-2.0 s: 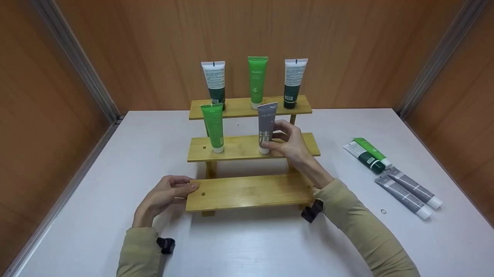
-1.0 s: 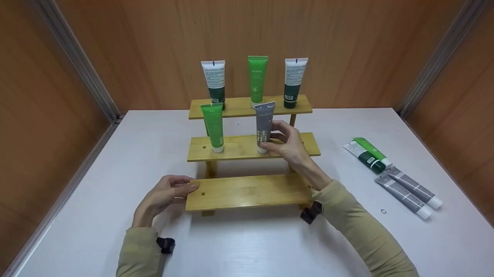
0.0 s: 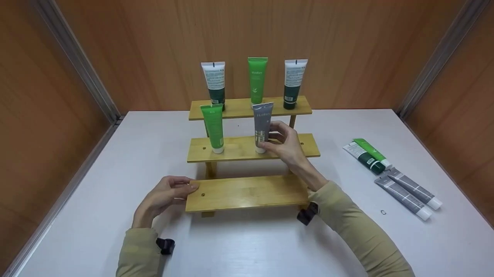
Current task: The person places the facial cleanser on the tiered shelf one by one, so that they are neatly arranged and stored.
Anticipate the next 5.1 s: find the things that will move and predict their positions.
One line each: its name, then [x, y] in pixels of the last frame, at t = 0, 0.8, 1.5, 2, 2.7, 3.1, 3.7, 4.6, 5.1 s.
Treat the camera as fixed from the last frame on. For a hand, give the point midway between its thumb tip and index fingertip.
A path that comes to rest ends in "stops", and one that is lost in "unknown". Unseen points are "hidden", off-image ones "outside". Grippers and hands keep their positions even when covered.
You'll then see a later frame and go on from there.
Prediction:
right hand: [257, 134] [258, 135] [261, 134] [268, 137] [278, 145] [278, 146] [283, 148] [314, 161] [349, 160]

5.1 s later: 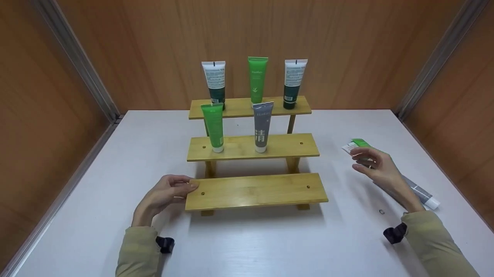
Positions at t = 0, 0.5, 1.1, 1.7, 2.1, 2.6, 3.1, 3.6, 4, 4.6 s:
white and dark green cleanser tube: [354, 151] [354, 151] [363, 157] [361, 159] [359, 163] [355, 166] [350, 165] [345, 158] [342, 150] [338, 142]
right hand: [348, 160] [363, 163] [364, 166] [364, 168] [361, 168] [356, 167] [349, 169] [348, 164] [344, 156] [336, 148]

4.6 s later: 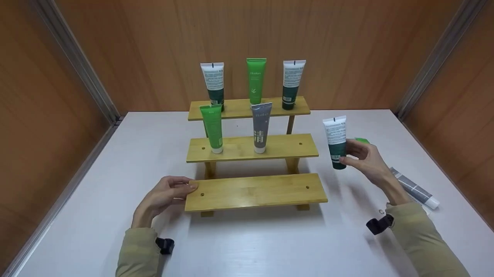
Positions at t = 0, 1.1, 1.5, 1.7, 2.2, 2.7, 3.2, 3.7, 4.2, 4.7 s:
white and dark green cleanser tube: [337, 142] [314, 130] [305, 131] [301, 130] stops
bright green cleanser tube: [363, 141] [363, 141] [363, 141] [363, 141] [363, 141] [363, 141] [363, 141] [370, 152] [367, 152] [354, 157]
right hand: [335, 148] [309, 136] [301, 136] [298, 135] [296, 133] [323, 140] [350, 152] [366, 159] [367, 161] [360, 162]

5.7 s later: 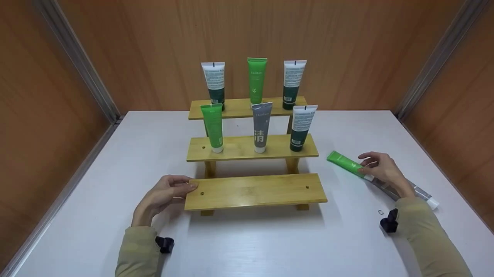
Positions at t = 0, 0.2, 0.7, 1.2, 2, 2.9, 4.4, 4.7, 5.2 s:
bright green cleanser tube: [349, 165] [349, 165] [349, 164] [348, 160] [350, 155] [338, 154] [261, 167] [241, 170] [225, 171]
right hand: [355, 165] [353, 166] [353, 166] [352, 164] [351, 162] [333, 162] [254, 171] [236, 174] [221, 177]

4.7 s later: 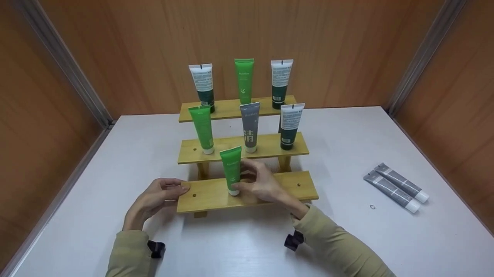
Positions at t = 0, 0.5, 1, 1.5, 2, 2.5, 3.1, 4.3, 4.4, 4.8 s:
bright green cleanser tube: [232, 170] [217, 172] [210, 171] stops
gray cleanser tube with white cap: [391, 192] [391, 192] [391, 192] [391, 192] [391, 192] [391, 192] [391, 192] [378, 192] stops
right hand: [227, 174] [212, 178] [205, 177] [207, 177] [269, 178] [353, 177] [375, 187] stops

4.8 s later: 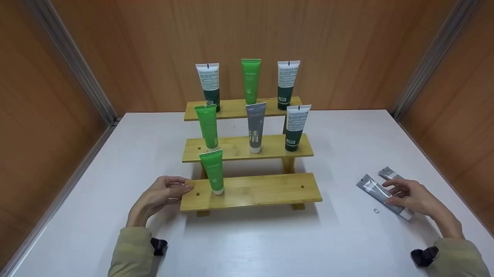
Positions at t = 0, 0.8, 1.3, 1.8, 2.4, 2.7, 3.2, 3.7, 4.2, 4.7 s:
gray cleanser tube with white cap: [384, 196] [382, 193] [380, 186] [378, 182] [367, 175] [356, 169] [332, 164] [309, 163] [293, 165] [283, 166]
right hand: [380, 195] [380, 192] [378, 186] [376, 181] [363, 174] [352, 170] [328, 163] [305, 161] [288, 164] [281, 165]

